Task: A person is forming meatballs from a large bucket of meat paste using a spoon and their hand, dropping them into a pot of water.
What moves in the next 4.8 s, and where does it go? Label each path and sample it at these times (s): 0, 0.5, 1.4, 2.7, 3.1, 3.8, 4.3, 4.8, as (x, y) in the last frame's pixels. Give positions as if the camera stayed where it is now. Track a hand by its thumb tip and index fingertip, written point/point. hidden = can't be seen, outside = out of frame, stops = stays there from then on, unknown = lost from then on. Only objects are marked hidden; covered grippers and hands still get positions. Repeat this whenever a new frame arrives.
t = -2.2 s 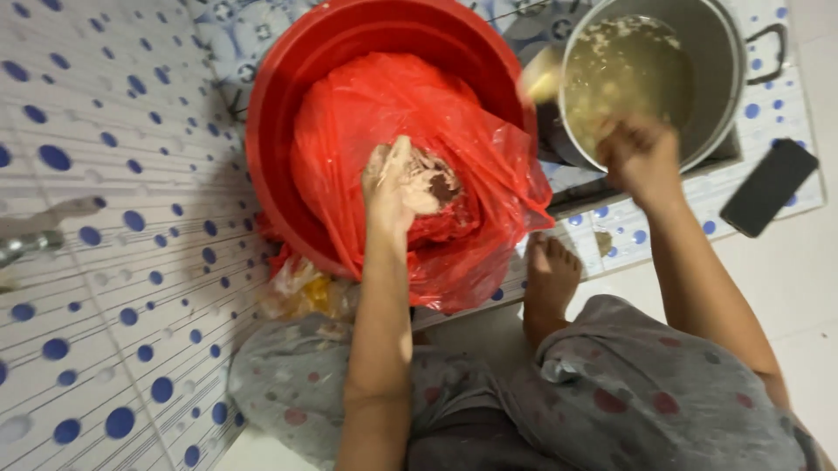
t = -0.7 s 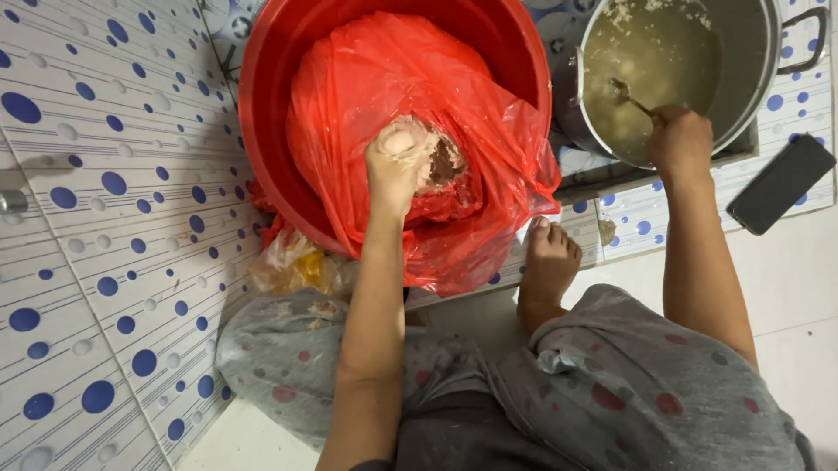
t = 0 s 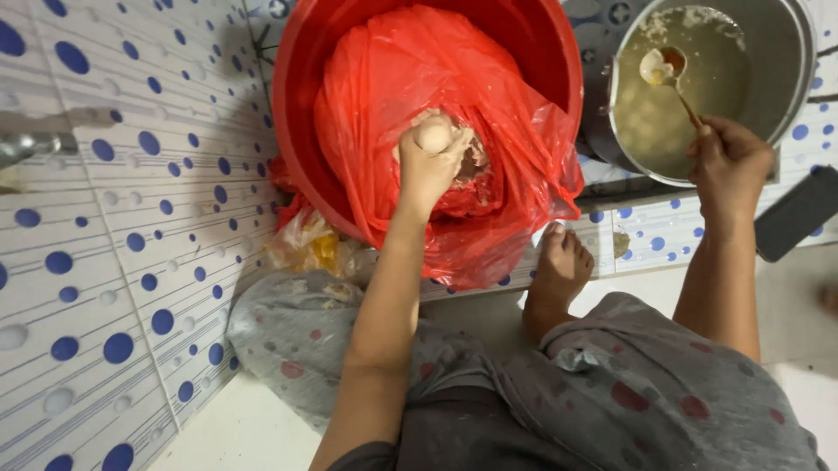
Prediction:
gold metal spoon: (676, 85) (677, 81) (497, 123) (625, 84) (486, 180) (490, 160) (476, 176) (569, 107)
left hand: (467, 134)/(452, 130) (478, 137)/(471, 124) (484, 131)/(469, 142) (475, 138)/(447, 146) (466, 126)/(448, 129) (426, 115)/(442, 122) (427, 118)/(444, 124) (449, 117)/(443, 118)
right hand: (708, 129)/(700, 121) (706, 125)/(701, 118) (565, 173)/(543, 155) (653, 141)/(641, 154) (533, 198)/(521, 194) (534, 185)/(516, 171) (532, 207)/(511, 184) (604, 158)/(594, 139)

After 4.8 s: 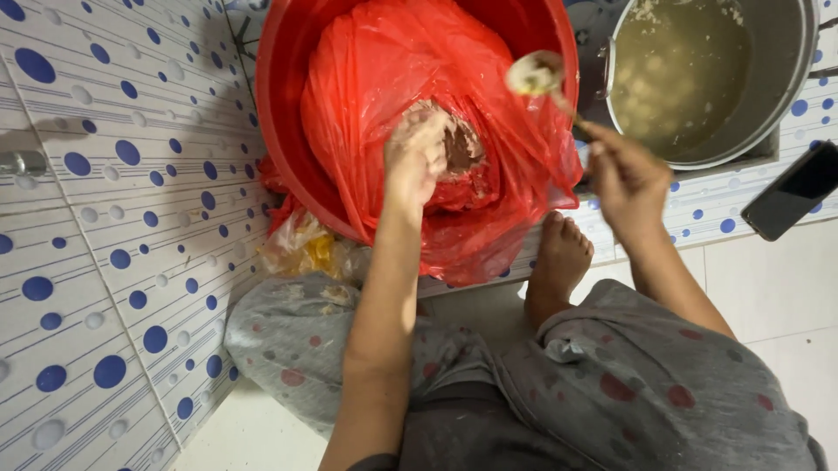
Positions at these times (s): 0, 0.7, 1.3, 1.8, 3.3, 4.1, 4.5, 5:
gold metal spoon: (557, 96) (594, 87) (591, 87) (568, 101) (660, 83) (470, 163) (480, 155) (463, 160)
pale pink meatball: hidden (440, 136) (441, 136) hidden (638, 76) hidden hidden hidden
left hand: (435, 111)/(429, 112) (469, 146)/(458, 128) (478, 138)/(471, 119) (466, 116)/(466, 131) (447, 141)/(437, 153) (442, 128)/(432, 143) (428, 114)/(440, 119) (402, 111)/(431, 121)
right hand: (594, 146)/(583, 127) (624, 140)/(619, 123) (622, 140)/(616, 123) (609, 153)/(603, 136) (681, 119)/(674, 107) (518, 184)/(507, 179) (518, 187)/(508, 175) (513, 193)/(501, 179)

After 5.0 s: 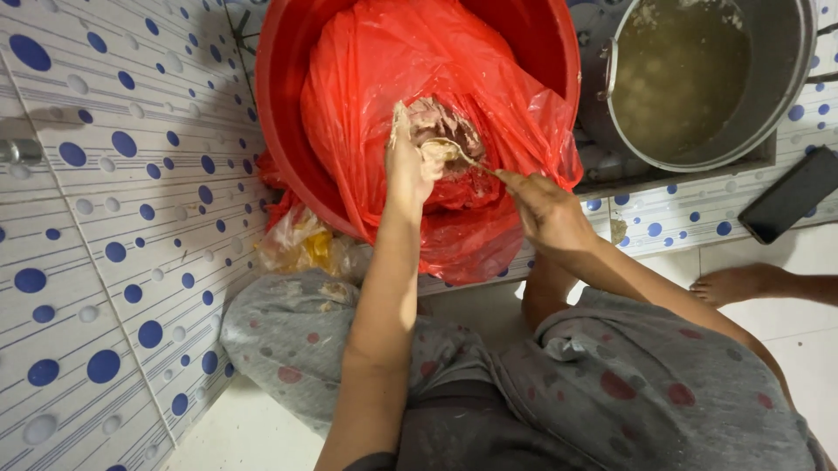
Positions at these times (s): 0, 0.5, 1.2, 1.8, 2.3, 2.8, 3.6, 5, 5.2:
gold metal spoon: (462, 156) (463, 158) (468, 163) (552, 106) (559, 105) (562, 106) (563, 105) (479, 140) (481, 158)
left hand: (401, 105)/(430, 117) (404, 100)/(443, 127) (440, 120)/(461, 124) (475, 146)/(461, 148) (457, 120)/(456, 109) (481, 136)/(458, 147) (470, 131)/(467, 140) (469, 135)/(463, 138) (454, 149)/(452, 149)
right hand: (512, 190)/(500, 176) (524, 185)/(506, 174) (535, 185)/(509, 168) (598, 149)/(586, 135) (602, 149)/(592, 135) (603, 148)/(592, 134) (604, 146)/(593, 132) (535, 181)/(519, 168) (536, 187)/(524, 181)

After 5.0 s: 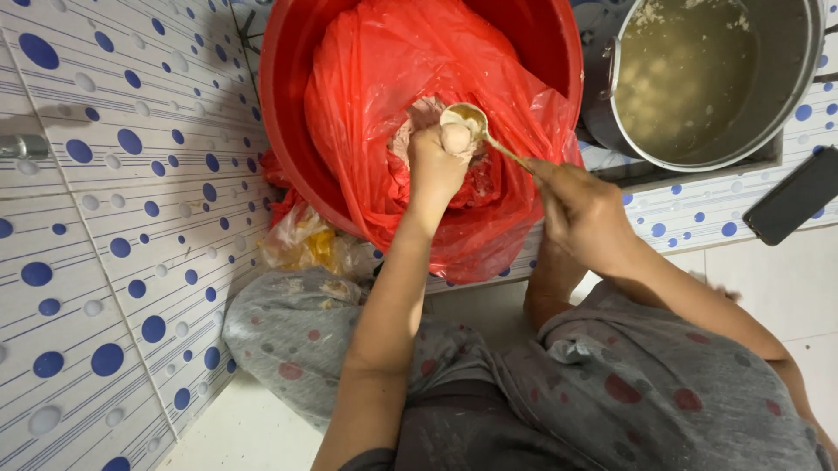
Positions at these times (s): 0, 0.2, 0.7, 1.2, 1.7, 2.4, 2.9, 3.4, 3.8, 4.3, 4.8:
gold metal spoon: (487, 137) (489, 156) (695, 78) (689, 76) (682, 77) (704, 91) (583, 116) (471, 213) (526, 147) (542, 141) (548, 137)
pale pink meatball: (456, 136) (465, 148) (668, 65) hidden hidden hidden hidden hidden hidden hidden hidden
left hand: (476, 133)/(471, 136) (461, 147)/(459, 147) (428, 160)/(433, 147) (455, 172)/(436, 164) (455, 190)/(444, 192) (440, 142)/(426, 152) (435, 131)/(424, 115) (446, 122)/(431, 109) (433, 113)/(437, 123) (480, 136)/(456, 119) (474, 132)/(459, 135)
right hand: (544, 178)/(528, 166) (544, 185)/(532, 179) (716, 120)/(714, 100) (717, 121)/(712, 102) (710, 117)/(703, 103) (731, 131)/(725, 109) (654, 167)/(641, 157) (519, 226)/(498, 218) (580, 178)/(566, 166) (595, 171)/(583, 159) (602, 172)/(590, 156)

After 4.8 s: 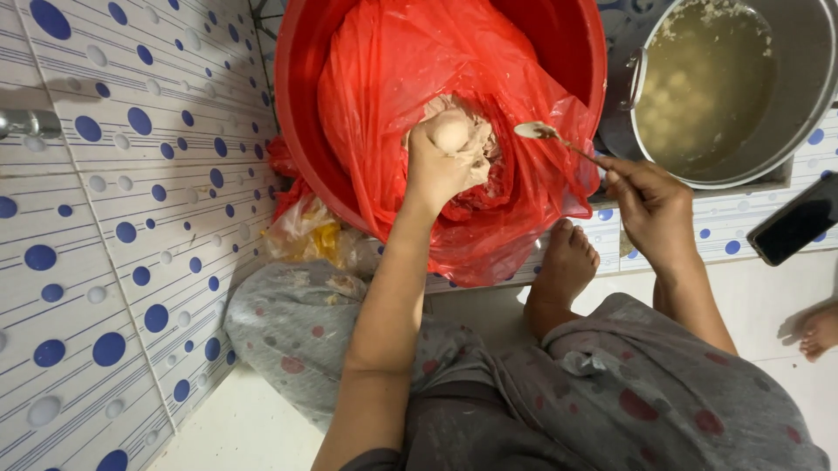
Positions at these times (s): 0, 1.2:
gold metal spoon: (560, 140) (497, 149)
pale pink meatball: (450, 132) (471, 139)
right hand: (612, 178)/(602, 161) (554, 184)/(541, 175)

